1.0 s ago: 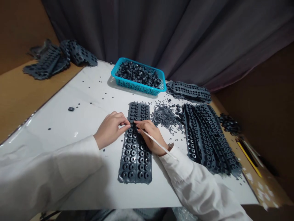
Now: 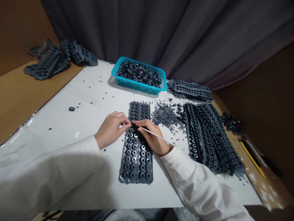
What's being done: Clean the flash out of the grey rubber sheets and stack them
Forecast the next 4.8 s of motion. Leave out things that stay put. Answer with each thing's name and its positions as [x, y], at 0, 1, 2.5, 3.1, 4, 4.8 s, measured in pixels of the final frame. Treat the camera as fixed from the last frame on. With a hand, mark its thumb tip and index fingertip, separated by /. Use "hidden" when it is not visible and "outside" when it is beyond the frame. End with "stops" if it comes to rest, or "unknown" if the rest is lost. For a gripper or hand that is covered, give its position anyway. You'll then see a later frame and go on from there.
white flat pick tool: [158, 136] [154, 141] [154, 125] [155, 122] [155, 115] [148, 120]
right hand: [140, 129]/[136, 127] [137, 130]/[134, 129] [137, 118]/[135, 117] [141, 110]/[138, 110] [139, 108]/[136, 108] [140, 108]/[136, 106]

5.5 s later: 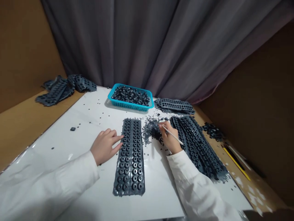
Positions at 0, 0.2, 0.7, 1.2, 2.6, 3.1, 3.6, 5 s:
white flat pick tool: [172, 134] [174, 134] [166, 144] [150, 154] [160, 135] [175, 144] [199, 125] [186, 115]
grey rubber sheet with ring holes: [130, 156] [130, 156] [127, 153] [133, 150] [176, 130] [176, 128] [171, 130] [162, 135]
left hand: [122, 142]/[124, 137] [120, 132]/[120, 128] [133, 120]/[132, 118] [134, 114]/[133, 115] [193, 101]/[187, 102] [168, 84]/[165, 85] unknown
right hand: [161, 126]/[159, 126] [164, 127]/[162, 128] [162, 130]/[157, 131] [147, 144]/[150, 145] [157, 135]/[163, 135] [173, 141]/[180, 140] [191, 127]/[203, 126] [177, 118]/[186, 117]

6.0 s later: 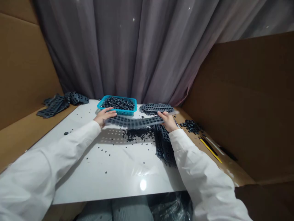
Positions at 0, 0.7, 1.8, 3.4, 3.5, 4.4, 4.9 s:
white flat pick tool: [171, 114] [193, 104] [203, 172] [192, 159] [184, 162] [179, 147] [186, 152]
grey rubber sheet with ring holes: [134, 122] [170, 122] [179, 133] [181, 136] [178, 135] hidden hidden
stack of grey rubber sheets: [164, 144] [164, 144] [164, 144] [164, 144] [170, 136] [173, 126] [173, 134]
left hand: [116, 110]/[116, 108] [152, 127]/[151, 125] [165, 118]/[165, 117] [157, 154]/[156, 150] [163, 148]/[162, 148] [175, 128]/[178, 130] [165, 133]/[167, 136]
right hand: [155, 112]/[162, 117] [187, 100]/[198, 100] [199, 159]/[198, 163] [186, 155]/[196, 152] [180, 160]/[189, 155] [175, 146]/[185, 136] [185, 148]/[188, 144]

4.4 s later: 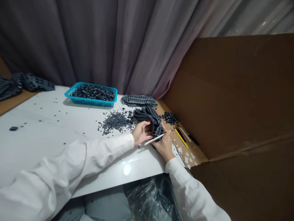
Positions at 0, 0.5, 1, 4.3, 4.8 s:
white flat pick tool: [155, 139] [161, 143] [157, 148] [26, 124] [121, 119]
stack of grey rubber sheets: [150, 119] [149, 127] [151, 125] hidden outside
small black rubber piece: [14, 128] [14, 128] hidden hidden [91, 122]
left hand: [152, 121]/[155, 123] [144, 125]/[146, 128] [154, 122]/[158, 127] unknown
right hand: [152, 138]/[161, 128] [160, 139]/[164, 135] [157, 144]/[161, 132] [35, 121]/[33, 117] [91, 120]/[106, 116]

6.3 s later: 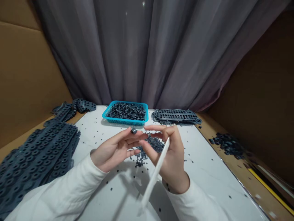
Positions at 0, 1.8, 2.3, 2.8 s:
white flat pick tool: [156, 172] [170, 136] [174, 133] [195, 134]
grey studded rubber sheet: [64, 112] [66, 106] [104, 57] [152, 141]
left hand: [132, 128]/[141, 133] [64, 95]/[60, 94] [83, 38]/[89, 49] [134, 147]/[136, 141]
right hand: [144, 140]/[161, 142] [163, 121]/[172, 126] [166, 120]/[177, 123] [186, 144]/[191, 134]

